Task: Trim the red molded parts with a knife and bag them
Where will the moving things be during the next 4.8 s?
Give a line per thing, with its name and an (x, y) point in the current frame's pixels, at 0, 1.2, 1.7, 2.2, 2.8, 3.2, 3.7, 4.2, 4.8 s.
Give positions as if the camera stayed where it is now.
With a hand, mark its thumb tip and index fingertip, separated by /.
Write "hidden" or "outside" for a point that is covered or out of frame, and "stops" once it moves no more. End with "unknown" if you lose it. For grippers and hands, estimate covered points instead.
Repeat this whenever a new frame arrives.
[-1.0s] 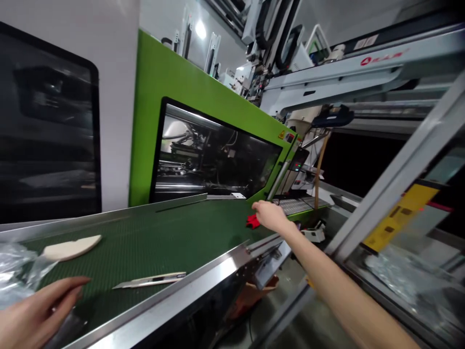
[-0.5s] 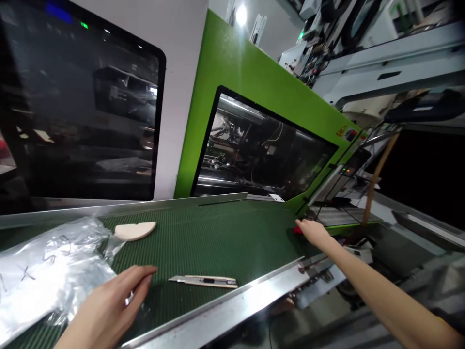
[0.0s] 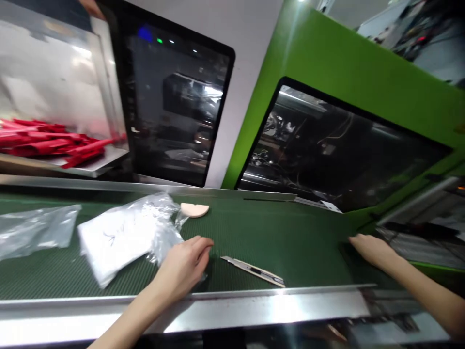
metal utility knife: (254, 271) (244, 274) outside outside outside outside outside outside hidden
left hand: (207, 248)/(213, 249) outside outside outside outside outside unknown
right hand: (344, 242)/(348, 241) (250, 274)/(246, 270) outside unknown

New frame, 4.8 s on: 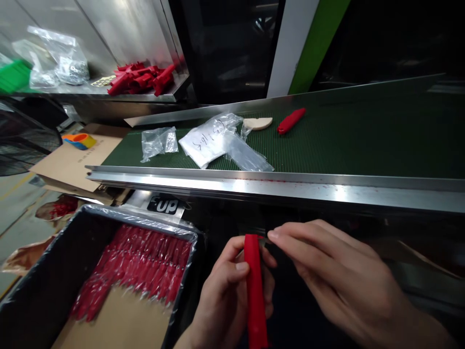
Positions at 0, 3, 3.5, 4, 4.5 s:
red molded plastic part: (255, 291) (243, 238) (236, 250) (225, 268) (228, 273)
metal utility knife: hidden hidden (254, 234) (268, 238) (286, 243)
left hand: (249, 260)/(262, 248) (237, 258)/(246, 235) unknown

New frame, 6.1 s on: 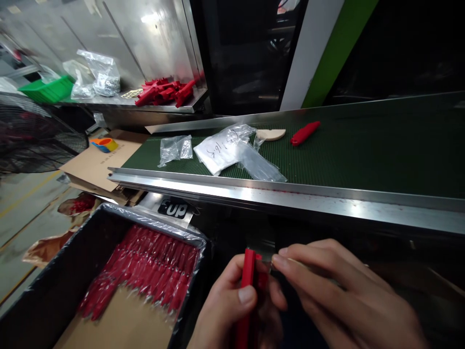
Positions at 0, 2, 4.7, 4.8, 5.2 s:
red molded plastic part: (247, 294) (249, 313) (322, 165) stops
red molded plastic part: (305, 133) (305, 133) (216, 271) (218, 274) (222, 288)
left hand: (253, 283)/(268, 271) (242, 278)/(262, 290) (226, 256)/(218, 229) (227, 254)/(221, 232) (212, 239)/(234, 248)
right hand: (307, 282)/(274, 266) (312, 275)/(290, 261) unknown

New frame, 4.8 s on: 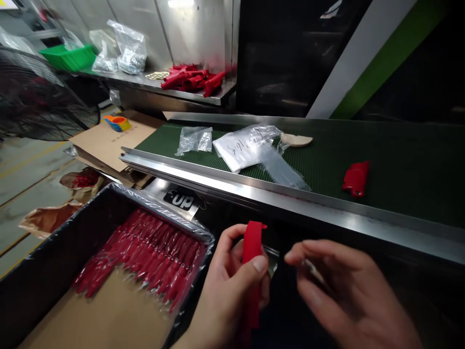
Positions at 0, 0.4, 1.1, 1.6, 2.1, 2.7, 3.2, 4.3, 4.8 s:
red molded plastic part: (252, 276) (257, 291) (264, 301) (258, 296) (250, 271) (253, 268) (281, 290) (301, 298) (307, 325)
metal utility knife: hidden (308, 254) (292, 250) (287, 286) (305, 324) (287, 309) (310, 256) (341, 268) (351, 272)
left hand: (268, 257)/(251, 232) (243, 237)/(264, 250) (249, 248)/(267, 257) (244, 241)/(262, 249) (240, 220)/(256, 232) (246, 223)/(257, 231) (299, 287)/(278, 256) (307, 315)/(297, 277) (275, 290)/(325, 307)

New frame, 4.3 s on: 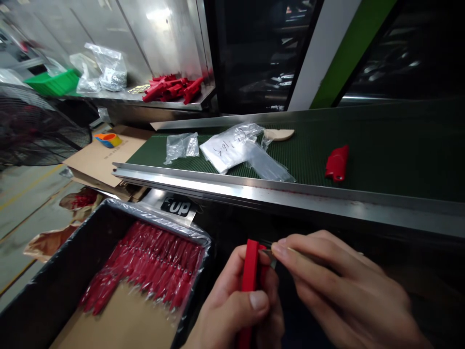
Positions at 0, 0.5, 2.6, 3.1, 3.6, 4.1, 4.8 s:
red molded plastic part: (249, 286) (257, 310) (240, 257) (227, 250) (213, 243) (243, 235) (240, 228)
metal utility knife: (298, 254) (305, 256) hidden hidden (293, 166) (294, 168) (297, 167)
left hand: (270, 302)/(269, 268) (248, 283)/(294, 293) (231, 220)/(247, 202) (220, 214)/(238, 204) (203, 213)/(207, 208) (226, 216)/(227, 212) (219, 224)/(215, 221)
right hand: (301, 265)/(273, 249) (306, 272)/(279, 264) unknown

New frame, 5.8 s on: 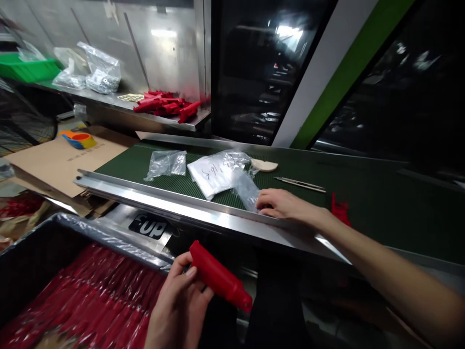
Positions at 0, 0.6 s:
red molded plastic part: (220, 276) (239, 266)
left hand: (201, 264)/(198, 258) (245, 222)/(251, 229)
right hand: (259, 211)/(258, 212) (259, 187)/(256, 193)

